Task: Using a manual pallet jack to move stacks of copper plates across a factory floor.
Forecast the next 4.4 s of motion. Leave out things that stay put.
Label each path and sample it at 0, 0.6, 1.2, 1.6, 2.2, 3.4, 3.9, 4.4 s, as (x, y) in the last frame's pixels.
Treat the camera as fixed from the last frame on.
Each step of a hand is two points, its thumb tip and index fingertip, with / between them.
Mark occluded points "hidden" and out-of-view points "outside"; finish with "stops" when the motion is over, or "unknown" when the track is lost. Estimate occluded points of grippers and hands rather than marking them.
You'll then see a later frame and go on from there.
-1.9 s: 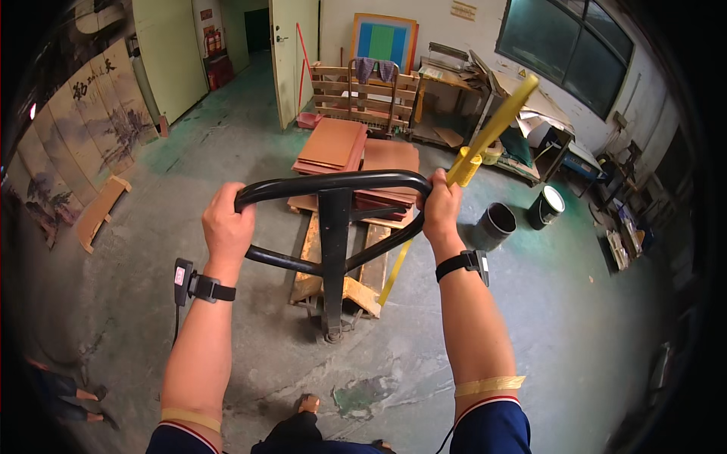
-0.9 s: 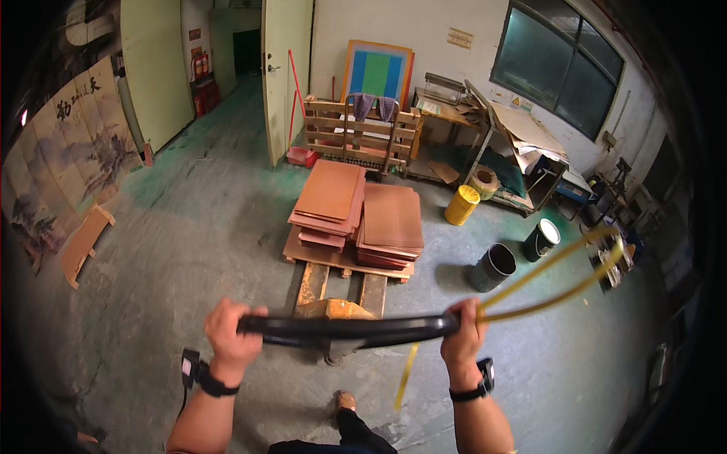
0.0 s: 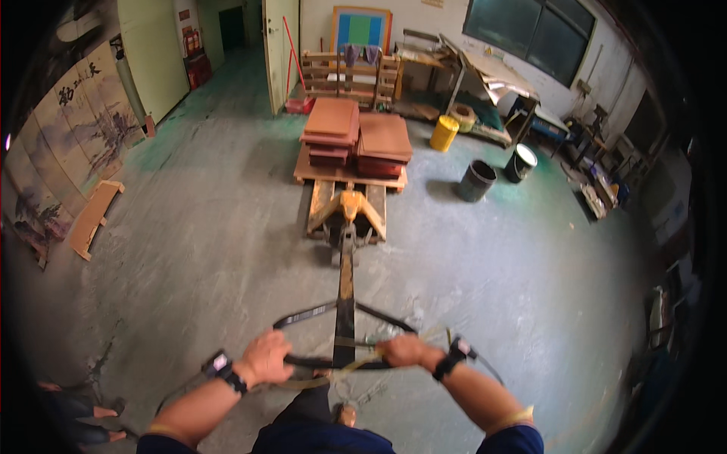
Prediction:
yellow pallet jack with black handle: (349, 221) (345, 231) (336, 228) hidden hidden hidden hidden hidden
yellow plastic packing strap: (358, 365) (323, 338) (355, 348) (496, 365) hidden hidden hidden hidden
right hand: (386, 353)/(384, 351) (373, 344)/(382, 345) (384, 337)/(390, 336) (474, 387)/(466, 391) unknown

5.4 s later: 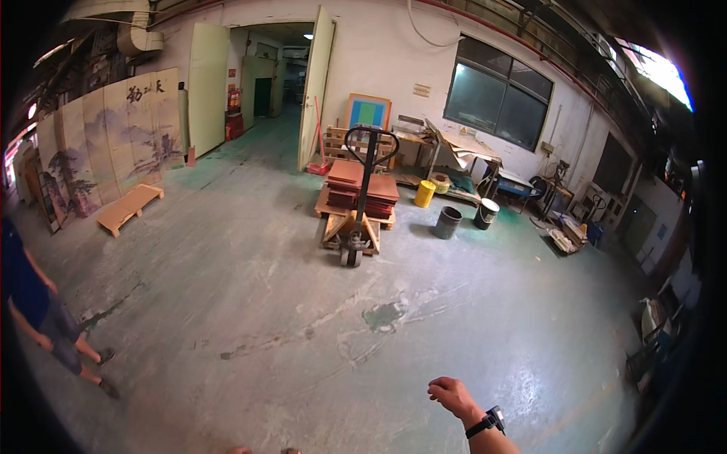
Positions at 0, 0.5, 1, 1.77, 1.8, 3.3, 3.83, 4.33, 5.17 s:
yellow pallet jack with black handle: (353, 229) (353, 229) (353, 229) (367, 149) (366, 148) (364, 202) (363, 196) (364, 185) (363, 205)
left hand: outside/(250, 452) (308, 279)/(305, 280) (336, 158)/(334, 157) (363, 136)/(357, 134) (363, 136)/(357, 134) (362, 285)/(354, 286) (361, 264)/(354, 267) (359, 220)/(354, 224) (363, 284)/(354, 290)
right hand: (432, 389)/(431, 387) (436, 258)/(434, 262) (386, 161)/(387, 153) (386, 147)/(390, 140) (388, 142)/(393, 135) (394, 297)/(396, 295) (397, 283)/(399, 281) (398, 238)/(401, 235) (398, 298)/(397, 296)

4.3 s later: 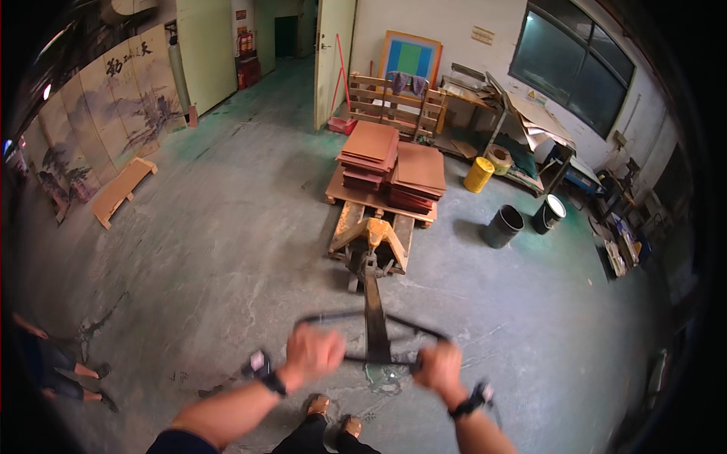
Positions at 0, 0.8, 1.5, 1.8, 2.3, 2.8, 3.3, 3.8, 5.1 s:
yellow pallet jack with black handle: (373, 244) (374, 252) (374, 260) (377, 258) (363, 249) (364, 256) (374, 268) (372, 272) (371, 265)
left hand: (342, 345)/(332, 348) (341, 420)/(327, 420) (340, 435)/(326, 437) (356, 341)/(345, 315) (322, 273)/(313, 258) outside/(352, 445) (353, 393)/(349, 378) outside outside
right hand: (417, 366)/(423, 362) (391, 435)/(393, 427) (392, 450)/(393, 442) (431, 388)/(434, 379) (446, 397)/(454, 390) (410, 452)/(414, 444) (438, 405)/(438, 389) outside outside

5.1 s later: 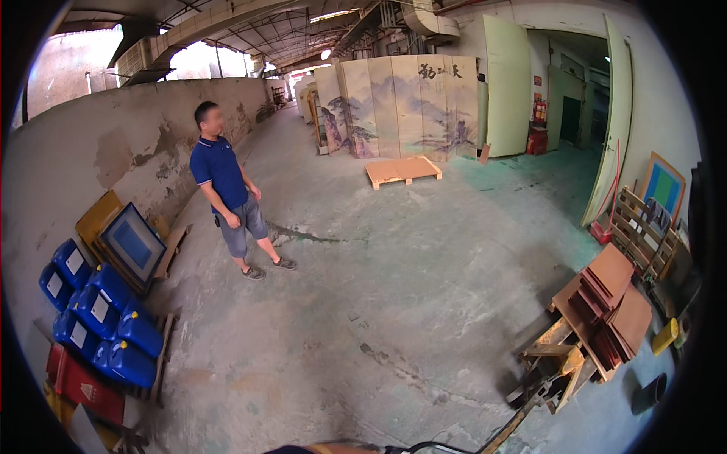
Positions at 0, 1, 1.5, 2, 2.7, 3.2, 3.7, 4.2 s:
yellow pallet jack with black handle: (559, 365) (563, 373) (560, 409) (557, 406) (563, 415) (558, 406) (561, 411) (567, 439)
left hand: outside (491, 452)/(502, 442) outside/(498, 446) outside outside outside outside (482, 451)/(505, 437)

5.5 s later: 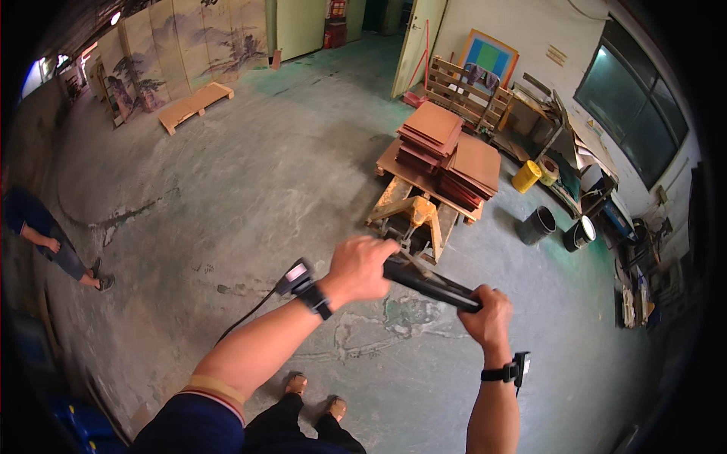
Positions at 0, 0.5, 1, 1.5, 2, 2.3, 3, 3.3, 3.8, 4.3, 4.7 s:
yellow pallet jack with black handle: (417, 225) (406, 223) (427, 248) (490, 270) (518, 247) (543, 238) (643, 195) hidden hidden hidden hidden
wooden pallet stacked with copper plates: (443, 159) (429, 158) (468, 186) (538, 207) (556, 181) (568, 178) (633, 139) (670, 105) hidden hidden (628, 20)
left hand: (378, 285)/(390, 267) (327, 395)/(329, 388) (358, 391)/(358, 385) (410, 417)/(409, 408) (462, 436)/(459, 429) (519, 431)/(517, 428) unknown
right hand: (459, 320)/(468, 314) (373, 418)/(382, 411) (414, 402)/(421, 396) (466, 405)/(465, 399) (516, 410)/(514, 404) (560, 393)/(558, 388) (669, 301)/(670, 288) unknown

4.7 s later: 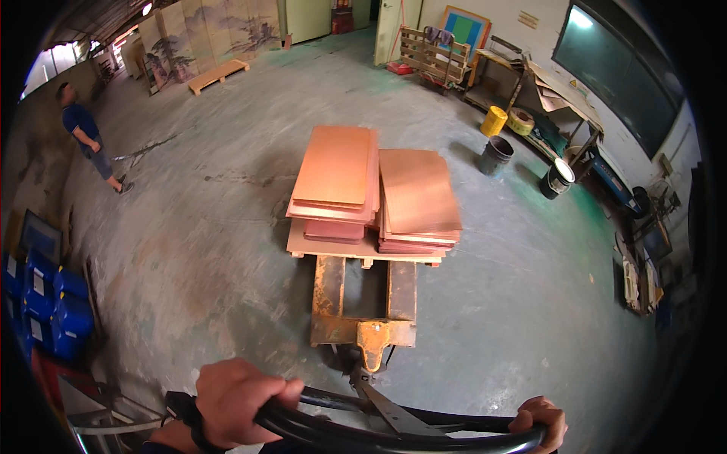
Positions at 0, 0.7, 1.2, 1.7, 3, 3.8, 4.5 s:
yellow pallet jack with black handle: (368, 338) (380, 365) (406, 295) (392, 255) (376, 181) (342, 125) (314, 92)
wooden pallet stacked with copper plates: (373, 199) (378, 268) (405, 254) (387, 230) (364, 161) (331, 106) (307, 75)
left hand: (299, 387)/(281, 384) (337, 295)/(323, 300) (344, 251)/(339, 254) (359, 234)/(355, 237) (351, 182)/(350, 184) (323, 135)/(321, 133) (296, 99)/(296, 98)
right hand: (523, 413)/(530, 415) (498, 382)/(510, 379) (436, 294)/(440, 291) (426, 249)/(428, 248) (392, 162)/(393, 161) (351, 106)/(352, 105) (324, 74)/(327, 74)

